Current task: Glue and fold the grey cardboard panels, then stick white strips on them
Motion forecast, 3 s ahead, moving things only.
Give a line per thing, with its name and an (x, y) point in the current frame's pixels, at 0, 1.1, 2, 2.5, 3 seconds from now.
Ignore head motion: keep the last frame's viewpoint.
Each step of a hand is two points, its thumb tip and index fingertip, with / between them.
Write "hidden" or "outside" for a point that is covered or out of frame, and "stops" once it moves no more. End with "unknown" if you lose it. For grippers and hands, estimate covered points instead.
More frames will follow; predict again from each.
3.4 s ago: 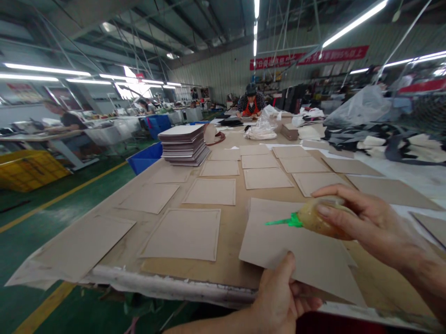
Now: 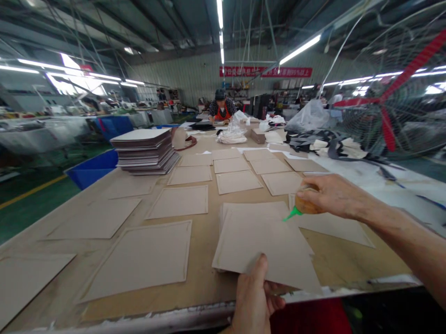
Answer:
glue bottle with green nozzle: (307, 201) (335, 226) (370, 270) (390, 293) (376, 270)
right hand: (298, 191)/(307, 196) (322, 216)/(330, 224) (355, 253)/(351, 256) (378, 279)/(363, 268) (362, 256)/(353, 249)

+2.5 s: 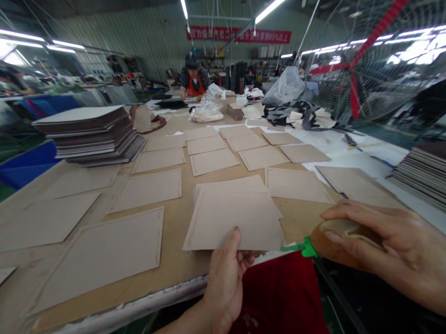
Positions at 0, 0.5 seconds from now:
glue bottle with green nozzle: (339, 242) (330, 224)
right hand: (330, 233)/(320, 225) (319, 215)/(313, 210)

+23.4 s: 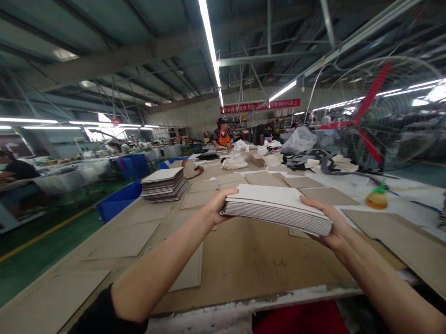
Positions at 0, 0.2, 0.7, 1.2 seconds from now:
stack of white-faced cardboard panels: (275, 207) (269, 204) (265, 235) (268, 237)
left hand: (237, 185)/(241, 192) (236, 186)/(240, 193) (232, 241)/(237, 215) (239, 251)/(235, 225)
right hand: (299, 201)/(292, 197) (293, 196)/(288, 192) (293, 245)/(287, 227) (288, 249)/(285, 237)

